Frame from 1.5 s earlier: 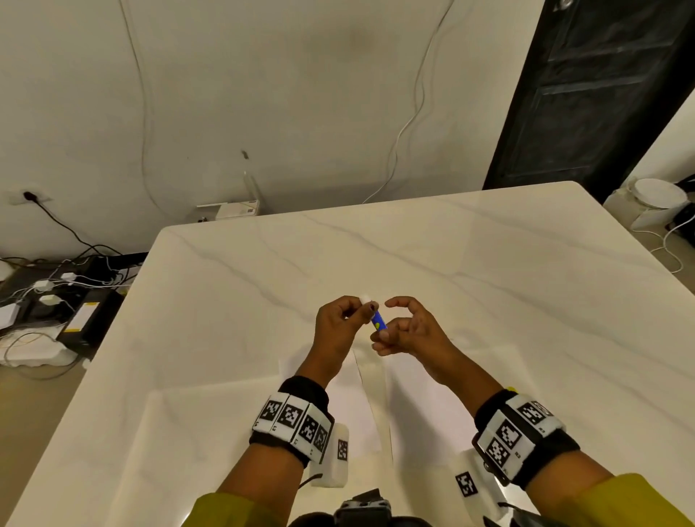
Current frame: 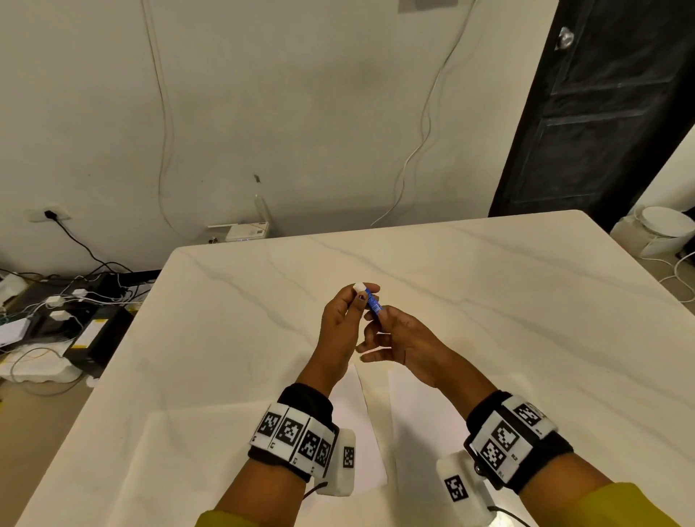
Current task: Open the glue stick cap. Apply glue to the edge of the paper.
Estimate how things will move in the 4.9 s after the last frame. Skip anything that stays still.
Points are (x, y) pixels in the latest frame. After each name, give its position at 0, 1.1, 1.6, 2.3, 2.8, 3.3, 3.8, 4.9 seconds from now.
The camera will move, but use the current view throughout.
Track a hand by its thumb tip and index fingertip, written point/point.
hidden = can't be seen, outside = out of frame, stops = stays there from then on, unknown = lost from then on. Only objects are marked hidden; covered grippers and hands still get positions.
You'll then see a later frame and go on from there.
blue glue stick: (371, 302) (368, 298) (369, 301) (372, 296) (375, 304) (383, 303) (407, 358) (394, 364)
white paper sheet: (350, 424) (350, 424) (350, 424) (350, 424) (350, 424) (350, 424) (338, 430) (364, 421)
left hand: (362, 291)/(380, 288) (356, 286)/(373, 279) (361, 287)/(354, 261) (368, 290)/(344, 261) (372, 296)/(345, 260) (380, 318)/(349, 269) (354, 472)/(337, 387) (385, 448)/(367, 376)
right hand: (380, 305)/(362, 316) (376, 295)/(382, 323) (378, 298)/(384, 324) (384, 296)/(389, 323) (386, 300)/(395, 329) (399, 306)/(401, 331) (422, 365)/(411, 379) (396, 362)/(391, 359)

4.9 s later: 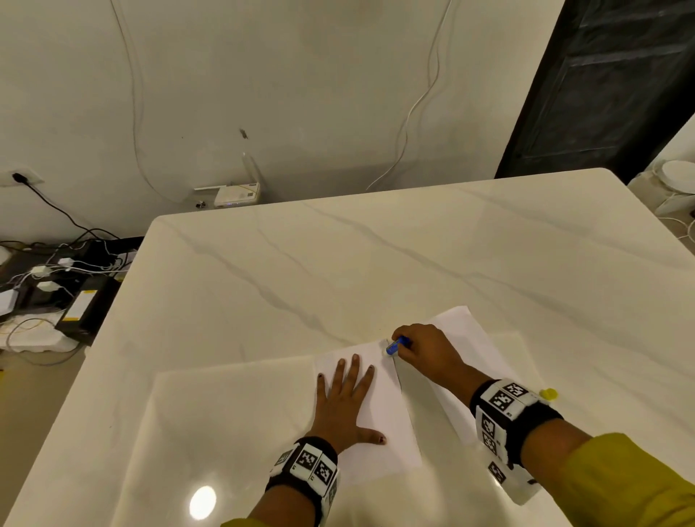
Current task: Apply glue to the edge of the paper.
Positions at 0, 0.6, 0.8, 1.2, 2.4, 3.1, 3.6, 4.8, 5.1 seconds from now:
blue glue stick: (397, 346) (392, 347) (388, 337) (393, 359) (396, 378) (388, 358) (409, 422) (433, 410) (433, 386)
left hand: (388, 438)/(368, 364) (390, 434)/(369, 364) (390, 441)/(370, 365) (387, 439)/(370, 364) (388, 439)/(370, 371) (389, 440)/(371, 371) (388, 438)/(365, 374) (356, 349)/(357, 350) (325, 344)/(328, 344)
right hand: (399, 347)/(395, 343) (397, 342)/(395, 345) (393, 334)/(389, 334) (396, 352)/(394, 350) (402, 370)/(395, 368) (393, 354)/(389, 353) (416, 420)/(411, 414) (436, 412)/(431, 402) (439, 389)/(434, 381)

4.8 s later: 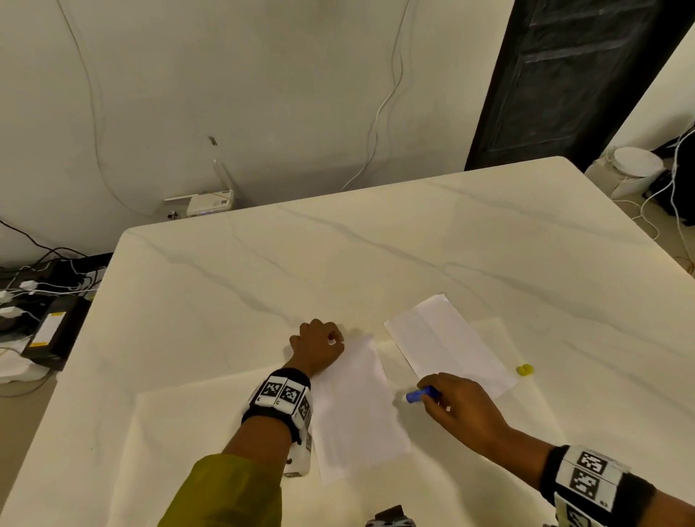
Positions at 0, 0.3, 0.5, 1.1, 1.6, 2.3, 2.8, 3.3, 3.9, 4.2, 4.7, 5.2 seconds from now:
blue glue stick: (419, 394) (418, 372) (415, 359) (395, 342) (391, 353) (392, 345) (413, 422) (396, 427) (322, 446) (294, 449) (286, 439) (281, 369)
white paper sheet: (356, 404) (354, 392) (346, 386) (343, 394) stops
left hand: (341, 344)/(342, 345) (310, 341)/(313, 341) (286, 375)/(282, 369) (356, 411)/(348, 362) (360, 421)/(359, 369) (361, 420)/(357, 369) (361, 421)/(351, 382) (292, 424)/(291, 414) (264, 440)/(289, 412) (271, 443)/(277, 418) (286, 449)/(272, 411) (290, 440)/(270, 404)
right hand: (422, 396)/(417, 387) (423, 373)/(418, 366) (420, 363)/(414, 352) (401, 340)/(398, 342) (396, 351)/(397, 357) (394, 342)/(396, 347) (414, 414)/(411, 410) (399, 416)/(396, 413) (345, 441)/(338, 439) (308, 436)/(299, 433) (291, 434)/(295, 426) (287, 368)/(290, 365)

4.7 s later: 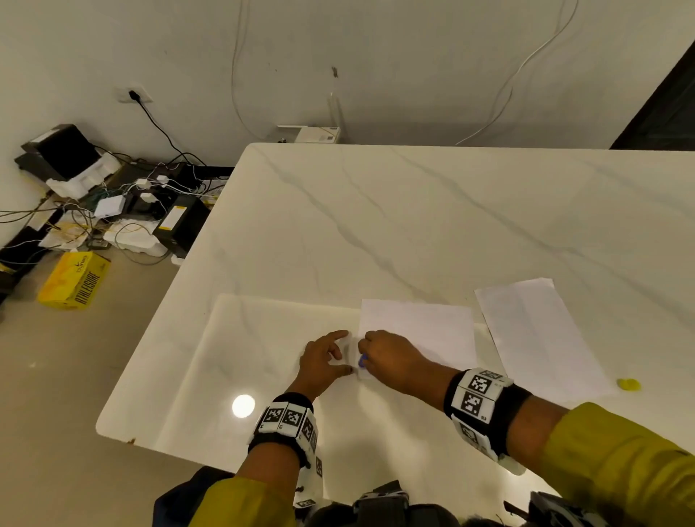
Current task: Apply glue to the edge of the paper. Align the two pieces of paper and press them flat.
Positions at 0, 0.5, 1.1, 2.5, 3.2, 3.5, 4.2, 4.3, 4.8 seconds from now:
blue glue stick: (364, 360) (370, 301) (368, 335) (516, 372) (551, 359) (667, 411) (663, 404) stops
white paper sheet: (542, 339) (542, 339) (542, 339) (542, 339) (542, 339) (542, 339) (542, 338) (540, 333) (451, 316)
left hand: (355, 370)/(349, 334) (360, 364)/(349, 328) (345, 359)/(354, 330) (367, 349)/(359, 325) (484, 362)/(480, 337) (443, 381)/(439, 337) (427, 375)/(421, 329) (420, 374)/(414, 330) (406, 293)/(415, 302)
right hand: (365, 358)/(368, 354) (371, 302)/(374, 300) (369, 334)/(373, 334) (519, 366)/(509, 364) (534, 369)/(540, 360) (648, 414)/(658, 414) (512, 384)/(528, 343) (519, 379)/(526, 338) (491, 354)/(475, 329)

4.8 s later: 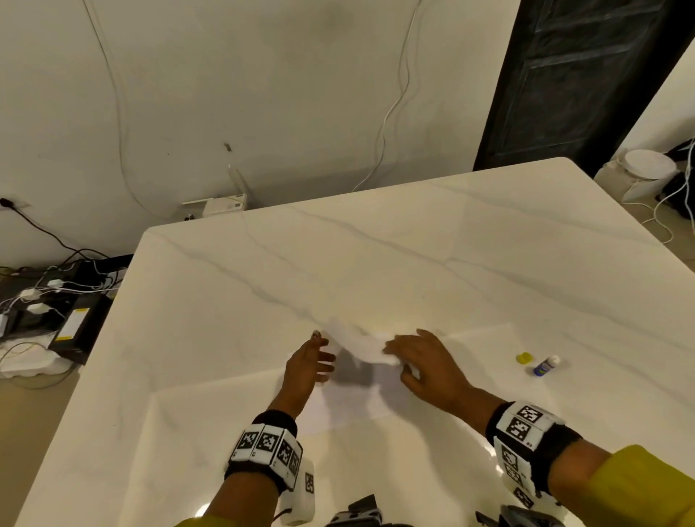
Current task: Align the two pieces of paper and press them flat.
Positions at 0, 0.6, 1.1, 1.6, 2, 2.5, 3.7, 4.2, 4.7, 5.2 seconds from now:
white paper sheet: (367, 344) (345, 379) (344, 383) (342, 381) (342, 382) (344, 381) (353, 384) stops
left hand: (319, 336)/(331, 342) (295, 374)/(294, 365) (296, 376)/(290, 371) (292, 372)/(285, 370) (294, 370)/(285, 368) (291, 372)/(283, 364) (299, 366)/(299, 367) (298, 364)/(299, 364) stops
right hand: (405, 369)/(386, 351) (379, 382)/(378, 357) (394, 360)/(397, 352) (391, 361)/(393, 355) (383, 358)/(389, 350) (373, 365)/(398, 348) (391, 349)/(395, 340) (392, 347)/(392, 335) (384, 339)/(384, 331) (387, 339)/(388, 340)

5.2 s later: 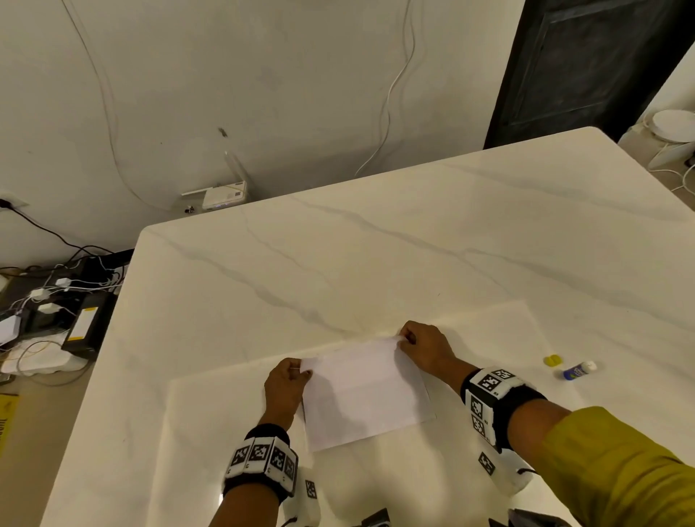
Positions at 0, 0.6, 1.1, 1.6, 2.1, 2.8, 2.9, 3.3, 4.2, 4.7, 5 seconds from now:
left hand: (308, 372)/(306, 370) (305, 372)/(306, 353) (295, 367)/(304, 359) (303, 369)/(303, 359) (290, 366)/(299, 360) (293, 365)/(300, 360) (301, 366)/(302, 361) (312, 371)/(303, 361) (314, 368)/(309, 357) (308, 360)/(310, 359) (306, 357)/(309, 359)
right hand: (401, 343)/(403, 346) (405, 342)/(404, 344) (403, 339)/(401, 340) (403, 341)/(394, 338) (403, 336)/(394, 337) (400, 338)/(396, 337) (398, 341)/(395, 336) (394, 344)/(395, 336) (396, 339)/(396, 337) (390, 344)/(388, 340) (394, 337)/(393, 336)

